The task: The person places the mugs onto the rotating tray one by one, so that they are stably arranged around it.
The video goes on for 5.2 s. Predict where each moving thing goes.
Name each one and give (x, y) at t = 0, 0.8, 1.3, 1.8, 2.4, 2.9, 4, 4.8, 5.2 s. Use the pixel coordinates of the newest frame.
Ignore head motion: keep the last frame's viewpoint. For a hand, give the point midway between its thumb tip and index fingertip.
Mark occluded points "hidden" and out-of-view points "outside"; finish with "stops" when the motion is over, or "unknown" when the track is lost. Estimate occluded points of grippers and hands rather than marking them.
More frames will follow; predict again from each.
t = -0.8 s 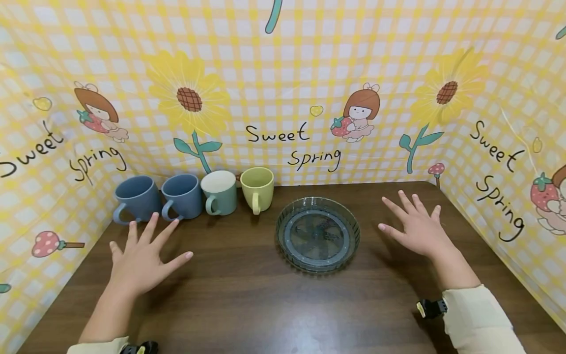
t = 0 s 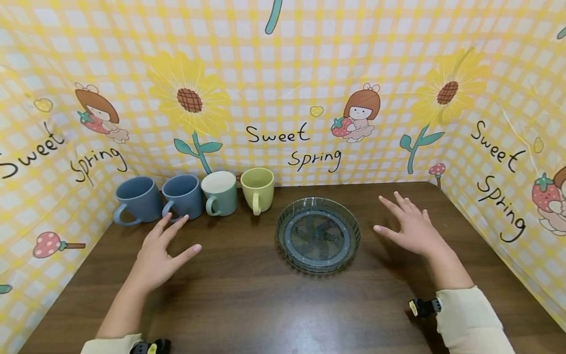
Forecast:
left hand: (186, 230) (195, 227) (202, 223) (208, 220) (218, 217) (223, 215) (238, 210) (249, 205) (249, 203)
right hand: (367, 211) (362, 212) (359, 213) (353, 213) (350, 212) (344, 216) (344, 222) stops

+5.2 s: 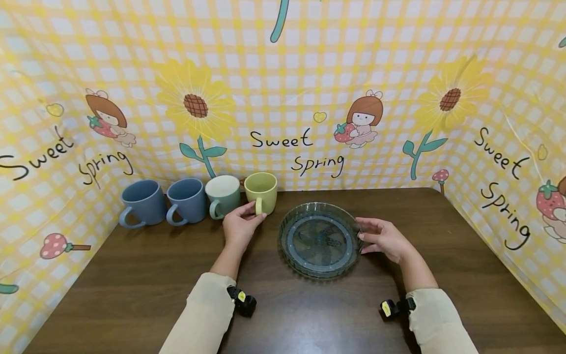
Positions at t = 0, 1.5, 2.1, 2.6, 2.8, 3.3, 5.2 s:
yellow-green mug: (261, 193) (264, 197) (260, 199) (263, 195) (264, 194) (267, 193) (294, 193)
left hand: (253, 207) (239, 206) (234, 208) (235, 205) (235, 203) (238, 200) (260, 196)

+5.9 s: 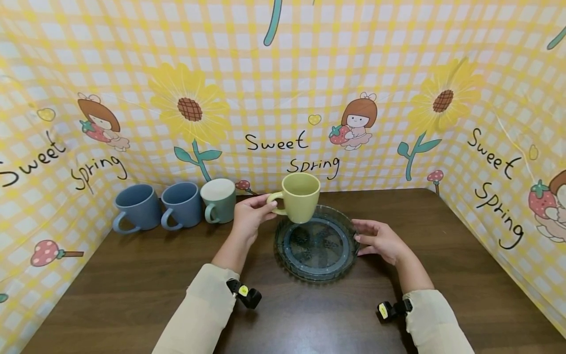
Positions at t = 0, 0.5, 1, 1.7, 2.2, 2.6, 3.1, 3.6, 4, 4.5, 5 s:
yellow-green mug: (301, 197) (310, 199) (314, 203) (316, 205) (313, 206) (312, 206) (313, 206) (319, 207) stops
left hand: (266, 199) (274, 199) (279, 201) (282, 200) (280, 200) (279, 202) (278, 203) (272, 202) (266, 202) (261, 204) (256, 203)

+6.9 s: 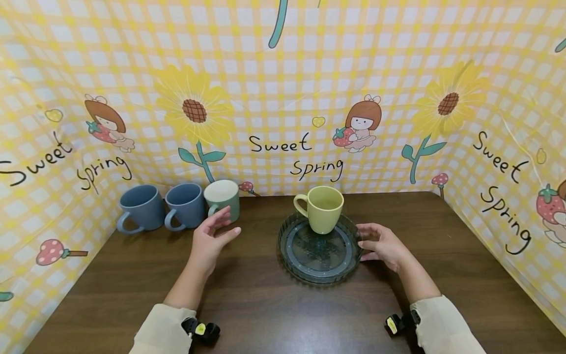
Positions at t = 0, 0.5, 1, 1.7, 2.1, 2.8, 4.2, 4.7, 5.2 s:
left hand: (226, 217) (212, 218) (205, 219) (203, 218) (205, 215) (209, 213) (201, 213) (202, 214) (206, 213)

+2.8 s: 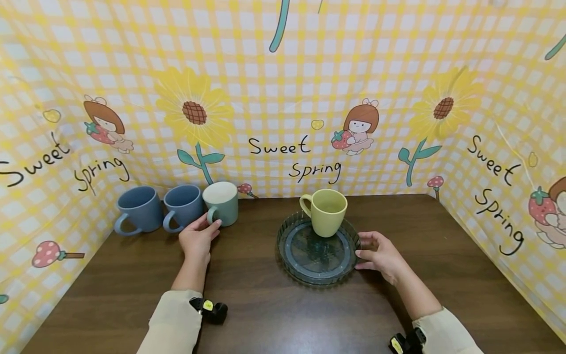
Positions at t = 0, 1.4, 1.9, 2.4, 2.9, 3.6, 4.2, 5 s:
teal mug with white inside: (221, 204) (221, 205) (224, 207) (230, 206) (237, 207) (247, 206) (256, 206) (266, 206)
left hand: (208, 215) (200, 214) (201, 215) (205, 215) (211, 216) (219, 216) (227, 216) (236, 214)
right hand: (347, 242) (342, 229) (343, 231) (344, 232) stops

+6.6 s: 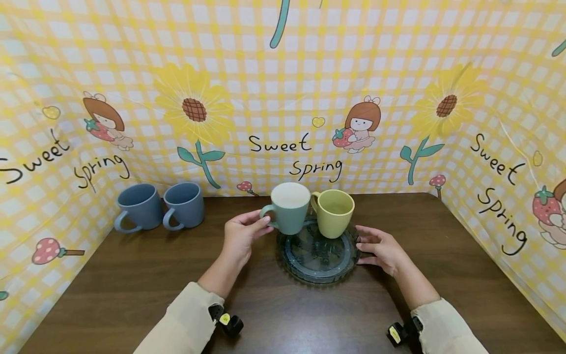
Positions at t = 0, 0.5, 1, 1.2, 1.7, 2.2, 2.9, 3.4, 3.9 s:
teal mug with white inside: (290, 207) (294, 208) (299, 213) stops
left hand: (259, 214) (264, 214) (269, 219) (269, 219) (271, 222) (269, 219) (257, 224) (244, 224) (235, 226)

